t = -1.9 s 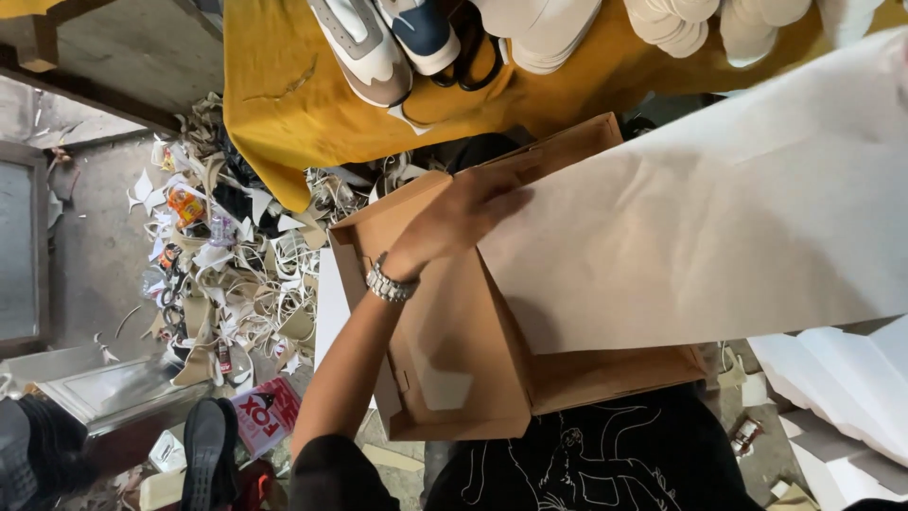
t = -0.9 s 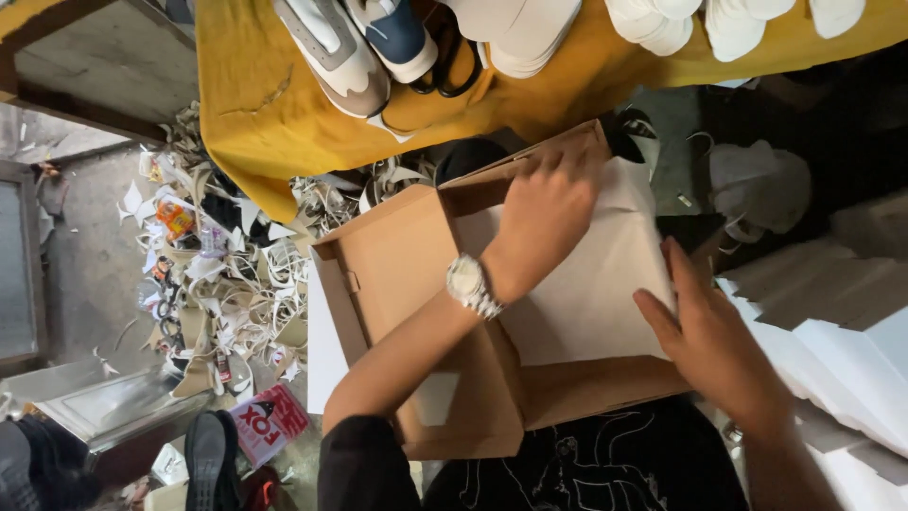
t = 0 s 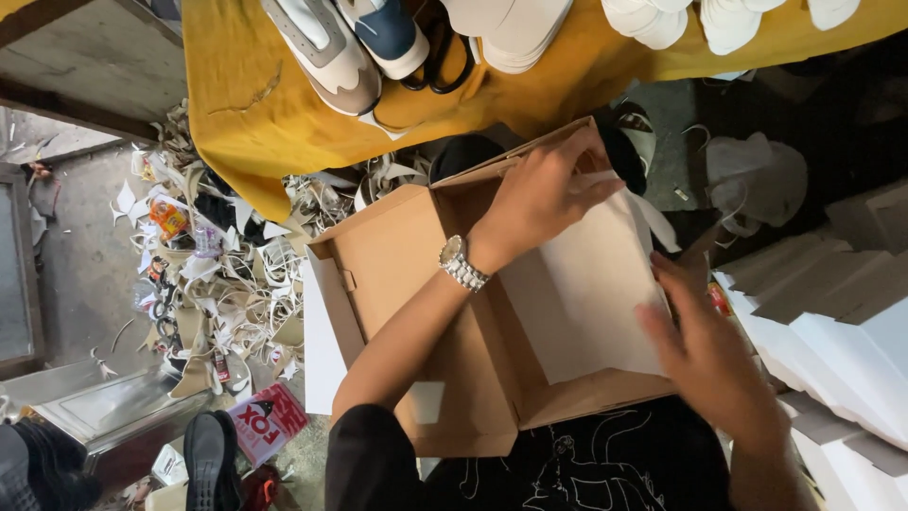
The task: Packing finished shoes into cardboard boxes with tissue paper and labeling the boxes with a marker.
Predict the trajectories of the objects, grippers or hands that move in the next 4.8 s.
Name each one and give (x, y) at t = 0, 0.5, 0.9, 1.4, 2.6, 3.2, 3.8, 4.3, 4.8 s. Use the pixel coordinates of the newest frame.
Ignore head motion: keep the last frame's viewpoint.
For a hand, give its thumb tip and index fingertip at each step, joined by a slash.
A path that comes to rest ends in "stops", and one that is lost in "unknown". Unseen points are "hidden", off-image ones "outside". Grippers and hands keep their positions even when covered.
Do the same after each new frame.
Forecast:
white tissue paper sheet: (596, 284) (600, 291) (620, 283) (598, 282) (535, 268) (548, 265) (546, 268) (543, 269) (529, 305)
left hand: (618, 185)/(597, 175) (593, 176)/(600, 177) (600, 171)/(593, 196) (575, 199)/(563, 171) (534, 323)/(536, 305) (549, 332)/(554, 301) (552, 327)/(552, 301) (556, 334)/(553, 297) (541, 352)/(543, 326)
right hand: (645, 310)/(648, 262) (654, 185)/(645, 177) (671, 143)/(666, 158) (615, 286)/(636, 211) (616, 313)/(541, 238) (599, 300)/(542, 238) (593, 293)/(530, 238) (576, 293)/(539, 231) (654, 195)/(651, 168)

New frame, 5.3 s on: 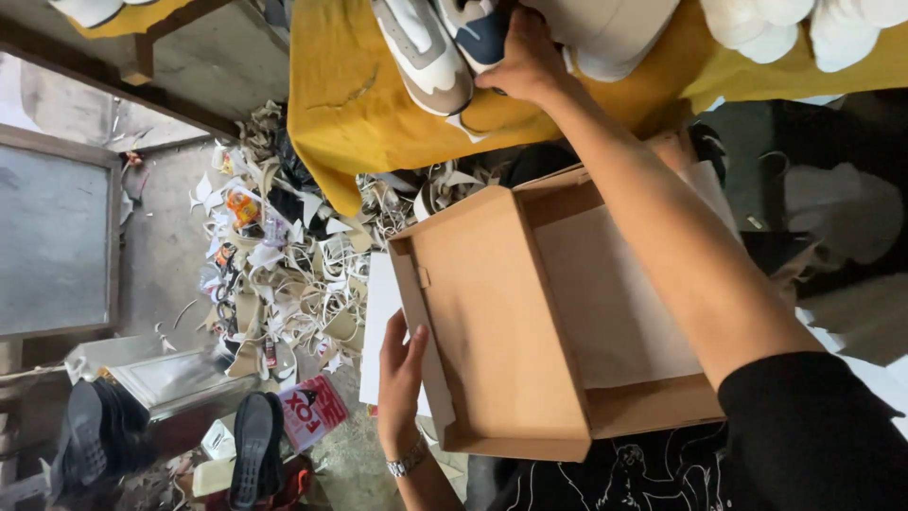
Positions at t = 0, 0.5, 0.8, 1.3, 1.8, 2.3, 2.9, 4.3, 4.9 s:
white tissue paper sheet: (617, 298) (617, 298) (617, 298) (617, 298) (617, 298) (617, 298) (642, 344) (742, 284) (707, 264)
white, beige and navy sneaker: (480, 28) (457, 29) (734, 113) (645, 258) (670, 285) (650, 249) (649, 241) (651, 189) (651, 189)
left hand: (422, 330)/(400, 307) (416, 340)/(395, 303) (416, 337)/(393, 299) (416, 341)/(389, 305) (414, 344)/(390, 308) (457, 337)/(402, 290) (598, 336)/(600, 328) (627, 362)/(635, 351) (593, 337)/(609, 314)
right hand: (476, 85)/(511, 9) (491, 63)/(503, 41) outside (660, 179)/(656, 160) (653, 210)/(650, 203) (621, 315)/(610, 235) (618, 298)/(614, 219) (750, 319)/(728, 306) (662, 350)/(620, 343)

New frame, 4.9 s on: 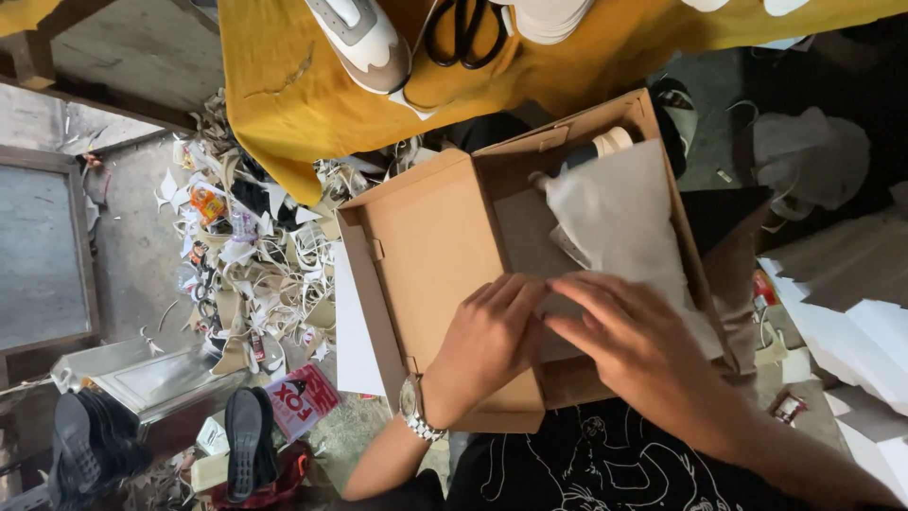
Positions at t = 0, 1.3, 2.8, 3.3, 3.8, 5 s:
white tissue paper sheet: (624, 234) (619, 267) (644, 321) (620, 216) stops
white, beige and navy sneaker: (360, 37) (360, 37) (360, 37) (332, 2) outside (584, 198)
left hand: (537, 312)/(551, 288) (633, 248)/(666, 194) (538, 244)/(560, 198) (443, 340)/(422, 296) (342, 309)/(333, 284) (392, 229)/(326, 180)
right hand: (606, 320)/(562, 317) (642, 397)/(635, 335) (504, 206)/(509, 153) (399, 92)/(335, 41) (370, 2)/outside (675, 321)/(698, 239)

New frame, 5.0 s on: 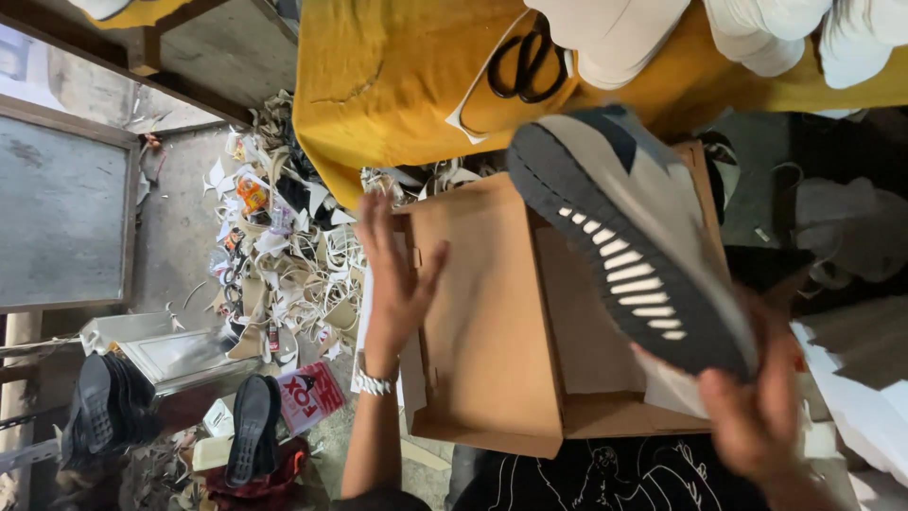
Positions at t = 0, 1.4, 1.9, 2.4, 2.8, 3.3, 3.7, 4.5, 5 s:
white, beige and navy sneaker: (631, 241) (596, 302) (599, 395) (588, 374) (596, 344) (677, 332) (661, 323) (596, 329) (593, 337)
left hand: (443, 246)/(392, 193) (620, 249)/(586, 196) (570, 430)/(576, 418) (564, 336)/(525, 249) (586, 293)/(522, 219) (571, 259)/(587, 205) (579, 255)/(578, 201) (575, 284)/(579, 236) (585, 300)/(591, 250)
right hand: (708, 373)/(738, 296) (618, 352)/(644, 303) (612, 441)/(624, 355) (634, 413)/(638, 410) (673, 403)/(649, 314) (758, 433)/(768, 408) (733, 421)/(749, 384) (623, 359)/(630, 302) (628, 399)/(623, 337)

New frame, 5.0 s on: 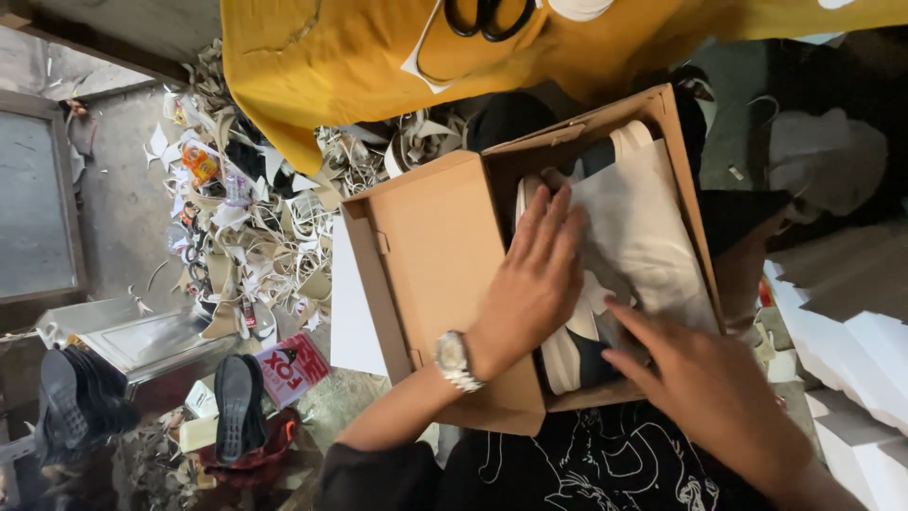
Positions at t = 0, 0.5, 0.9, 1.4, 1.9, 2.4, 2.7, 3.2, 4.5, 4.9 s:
cardboard shoe box with white exterior: (528, 270) (538, 279) (538, 328) (636, 296) (639, 286) (640, 287) (636, 284) (646, 272) (600, 254) (592, 249)
black marker pen: hidden hidden hidden hidden hidden hidden outside (802, 139) (698, 235) (691, 233)
white marker cap: hidden hidden hidden hidden hidden hidden (686, 5) (765, 205) hidden hidden
left hand: (565, 261)/(571, 206) (345, 340)/(393, 353) (383, 465)/(384, 409) (526, 166)/(509, 113) (532, 155)/(523, 140) (531, 158)/(523, 143) (537, 158)/(525, 142) (612, 148)/(605, 91) (693, 277)/(698, 202) (658, 371)/(696, 334)
right hand: (611, 359)/(605, 296) (543, 21)/(540, 25) (541, 6)/outside (533, 2)/outside (538, 5)/(534, 16) (541, 18)/(559, 18) (702, 12)/(689, 21) (768, 218)/(781, 183) (677, 278)/(665, 253) (675, 278)/(663, 260)

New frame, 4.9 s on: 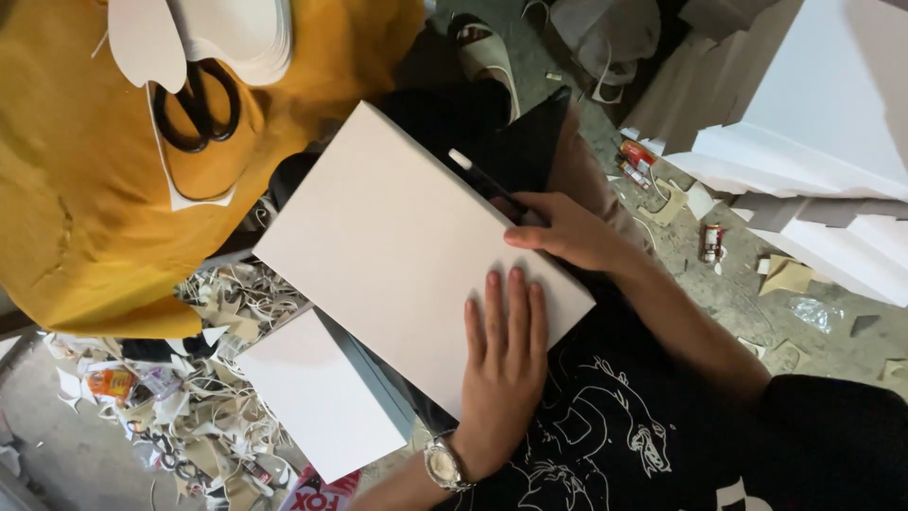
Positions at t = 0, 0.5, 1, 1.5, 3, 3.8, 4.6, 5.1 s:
cardboard shoe box with white exterior: (418, 263) (379, 218) (357, 222) (365, 222) (381, 228) (383, 321) (357, 330) (322, 307)
black marker pen: (494, 187) (527, 133) (610, 228) (660, 164) (567, 265) (585, 323) (658, 302) (626, 274)
white marker cap: hidden hidden (557, 267) (533, 296) (314, 300) (469, 419) (394, 390) (380, 393)
left hand: (529, 334)/(534, 282) (521, 296)/(475, 243) (557, 278)/(513, 239) (530, 305)/(528, 304) (317, 309)/(319, 288) (467, 397)/(433, 367) (473, 391)/(343, 342) (436, 419)/(345, 306)
right hand: (504, 236)/(495, 221) (534, 158)/(504, 172) (580, 250)/(569, 261) (657, 185)/(640, 198) (537, 260)/(530, 296) (548, 355)/(526, 391) (531, 311)/(560, 296) (504, 273)/(549, 260)

